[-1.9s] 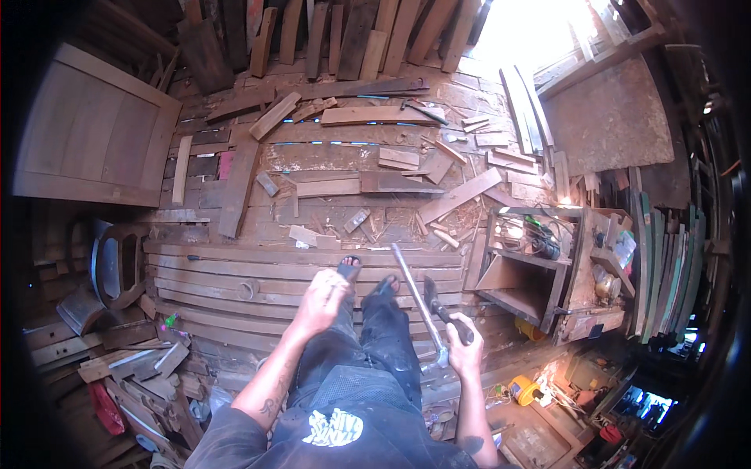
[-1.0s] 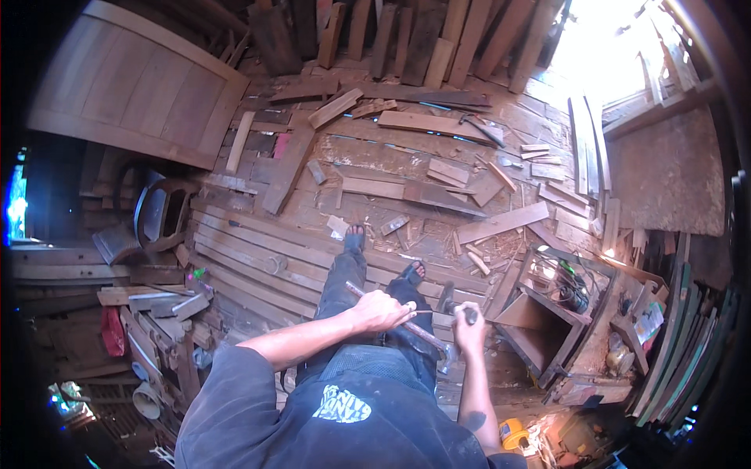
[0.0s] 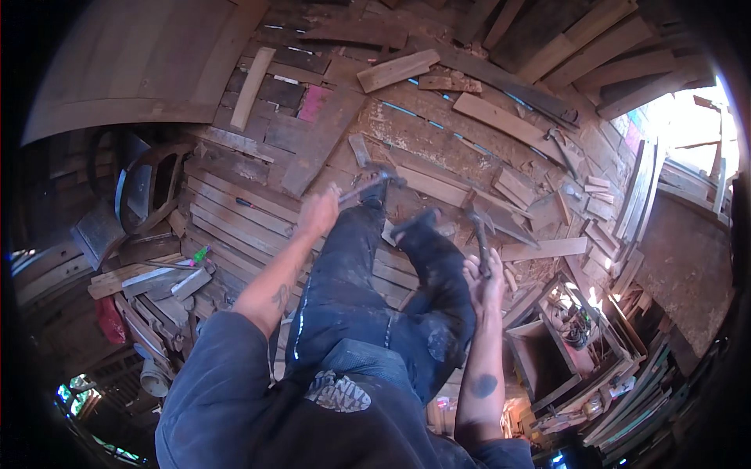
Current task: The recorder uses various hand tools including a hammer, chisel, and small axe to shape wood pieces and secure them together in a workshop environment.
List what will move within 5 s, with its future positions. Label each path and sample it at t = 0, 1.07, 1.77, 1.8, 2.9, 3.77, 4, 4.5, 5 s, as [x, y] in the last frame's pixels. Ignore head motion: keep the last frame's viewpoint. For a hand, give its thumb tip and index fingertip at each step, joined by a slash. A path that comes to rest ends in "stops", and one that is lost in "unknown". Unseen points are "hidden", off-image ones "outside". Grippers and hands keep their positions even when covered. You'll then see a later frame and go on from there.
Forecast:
claw hammer with metal handle: [356, 192] [402, 144] [405, 167] stops
small axe with dark handle: [481, 238] [439, 169] [434, 177] [434, 177] [435, 178] [432, 176] [434, 173] [432, 177] [451, 149]
wide brown wooden plank: [324, 138] [324, 138] [336, 121] [335, 119] [369, 133] [367, 135] [367, 135] [372, 133] [364, 140]
grey rectangular whetstone: [359, 150] [359, 150] [359, 150] [359, 150] [359, 150] [361, 168] [354, 175] hidden hidden
left hand: [339, 193]/[334, 196] [391, 142]/[388, 142] [330, 102]/[308, 101] [331, 101]/[309, 99] [400, 121]/[392, 108] [353, 172]/[354, 159] [369, 157]/[367, 150] [399, 135]/[402, 132] [398, 137]/[400, 136]
right hand: [495, 259]/[492, 250] [427, 179]/[432, 176] [426, 188]/[434, 185] [426, 188]/[434, 185] [430, 180]/[438, 176] [408, 162]/[414, 162] [426, 169]/[440, 167] [428, 182]/[431, 185] [424, 166]/[435, 162]

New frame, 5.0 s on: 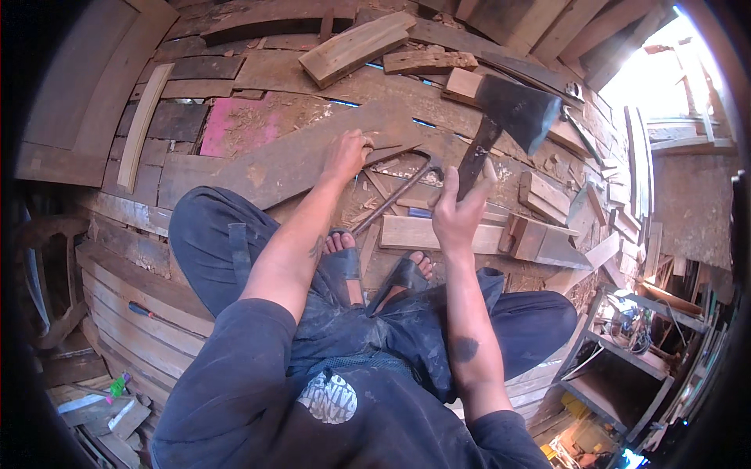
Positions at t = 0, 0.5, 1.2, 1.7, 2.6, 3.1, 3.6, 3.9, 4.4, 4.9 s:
small axe with dark handle: [493, 129] [412, 153] [412, 155] [492, 142] [445, 160] [461, 122] [407, 153] [454, 116] [410, 152] [391, 149]
thin metal rod: [384, 148] [380, 147] [381, 146] [383, 144] [384, 143] [383, 143] [378, 143] [378, 143] [373, 143] [367, 140]
left hand: [368, 150]/[372, 147] [360, 150]/[366, 147] [362, 149]/[369, 145] [367, 149]/[370, 143] [366, 148]/[369, 142] [367, 149]/[369, 141] [362, 148]/[366, 144] [357, 150]/[365, 145] [352, 150]/[360, 147] [314, 134]/[317, 128]
right hand: [447, 175]/[465, 165] [404, 189]/[416, 182] [404, 195]/[416, 186] [440, 168]/[459, 158] [419, 183]/[434, 173] [431, 161]/[445, 151] [407, 194]/[417, 187] [427, 160]/[440, 148] [399, 189]/[408, 188] [367, 180]/[372, 185]

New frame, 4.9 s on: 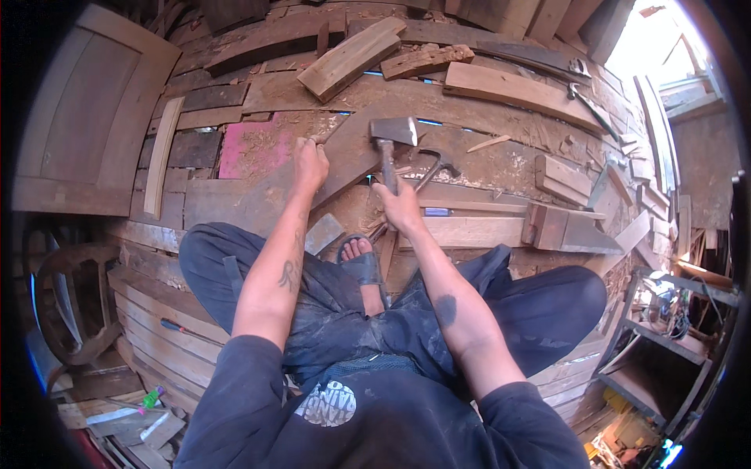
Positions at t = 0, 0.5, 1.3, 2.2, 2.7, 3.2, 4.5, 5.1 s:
claw hammer with metal handle: [421, 184] [416, 192] [412, 195] [456, 168] [394, 180] [390, 179] [411, 118] [393, 109]
small axe with dark handle: [388, 150] [370, 165] stops
thin metal rod: [372, 147] [364, 144] [366, 157] [368, 143] [353, 150] [354, 150] [354, 157] [351, 159]
wide brown wooden plank: [319, 170] [296, 180] stops
left hand: [321, 147]/[324, 141] [350, 154]/[349, 151] [349, 163]/[343, 165] [355, 153]/[349, 160] [340, 158]/[333, 166] [342, 158]/[337, 166] [340, 168]/[337, 178] [338, 171]/[336, 179]
right hand: [376, 185]/[383, 189] [400, 188]/[409, 183] [409, 192]/[418, 182] [455, 146]/[453, 139] [385, 163]/[390, 163] [390, 157]/[399, 156] [400, 134]/[407, 125] [388, 126]/[394, 120]

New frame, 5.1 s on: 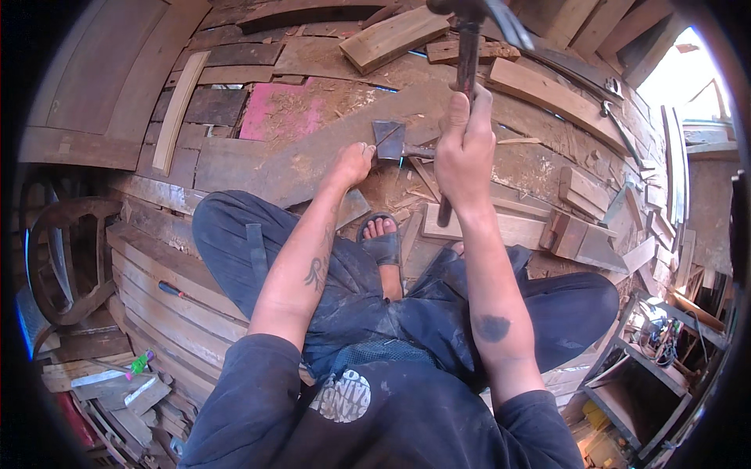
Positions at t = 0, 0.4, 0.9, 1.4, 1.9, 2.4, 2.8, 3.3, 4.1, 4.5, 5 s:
claw hammer with metal handle: [464, 94] [419, 164] [439, 176] [451, 178] [434, 168] [450, 133] [455, 126] [433, 162] [455, 118] [428, 162] [474, 115]
left hand: [372, 147]/[367, 155] [374, 144]/[368, 150] [372, 141]/[365, 143] [356, 137]/[349, 135] [367, 144]/[362, 142] [371, 149]/[369, 150] [370, 151]/[368, 151] [369, 149]/[365, 149] [370, 150]/[366, 149] [367, 146]/[362, 144] [369, 151]/[366, 150]
right hand: [451, 110]/[453, 105] [416, 158]/[420, 162] [439, 163]/[439, 168] [444, 164]/[443, 166] [430, 161]/[433, 161] [446, 142]/[452, 134] [456, 133]/[454, 124] [435, 157]/[436, 151] [455, 127]/[456, 109] [427, 157]/[431, 150] [459, 133]/[459, 129]

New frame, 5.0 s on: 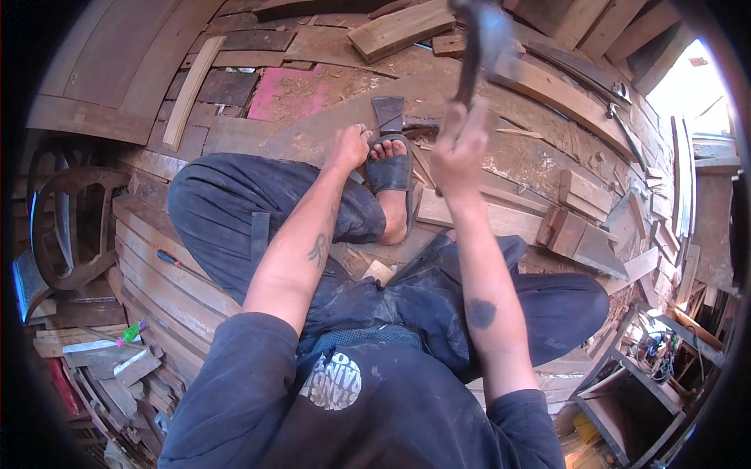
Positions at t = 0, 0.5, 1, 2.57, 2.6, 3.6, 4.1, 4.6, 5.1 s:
claw hammer with metal handle: [464, 94] [461, 70] [431, 115] [464, 69] [452, 84] [445, 109] [412, 139] [418, 127] [453, 53]
right hand: [447, 110]/[450, 108] [455, 89]/[452, 96] [434, 116]/[432, 129] [449, 93]/[444, 102] [440, 102]/[439, 110] [444, 110]/[438, 127] [415, 138]/[418, 151] [418, 133]/[419, 141] [441, 88]/[429, 96]

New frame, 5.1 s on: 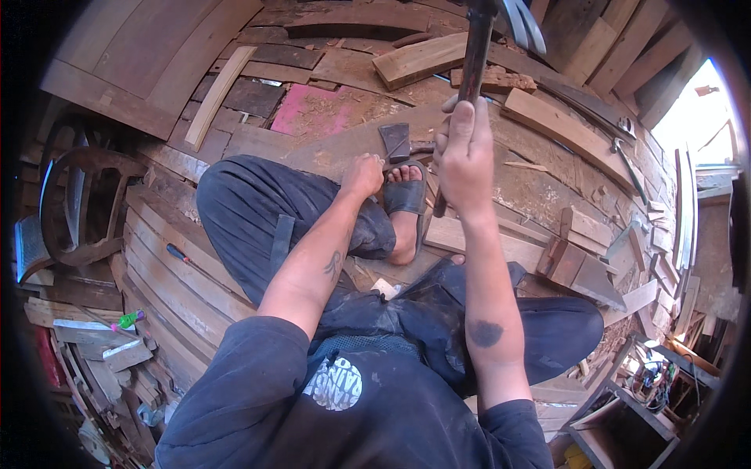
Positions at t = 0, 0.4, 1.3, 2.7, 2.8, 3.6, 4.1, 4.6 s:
claw hammer with metal handle: [469, 88] [424, 160] [463, 90] [450, 107] [422, 162] [411, 175] [500, 170] [502, 225]
thin metal rod: [394, 150] [395, 147] [393, 152] [388, 154] [389, 154] [388, 158] [438, 115] [453, 157]
left hand: [380, 162]/[376, 165] [381, 157]/[379, 162] [382, 163]/[380, 166] [376, 168]/[372, 172] [375, 168]/[373, 172] [377, 166]/[373, 168] [425, 143]/[430, 147] [459, 191]/[455, 117]
right hand: [457, 118]/[446, 125] [426, 158]/[422, 173] [457, 117]/[446, 133] [446, 133]/[436, 146] [427, 164]/[427, 176] [418, 174]/[415, 175] [495, 163]/[485, 165] [496, 225]/[504, 223]

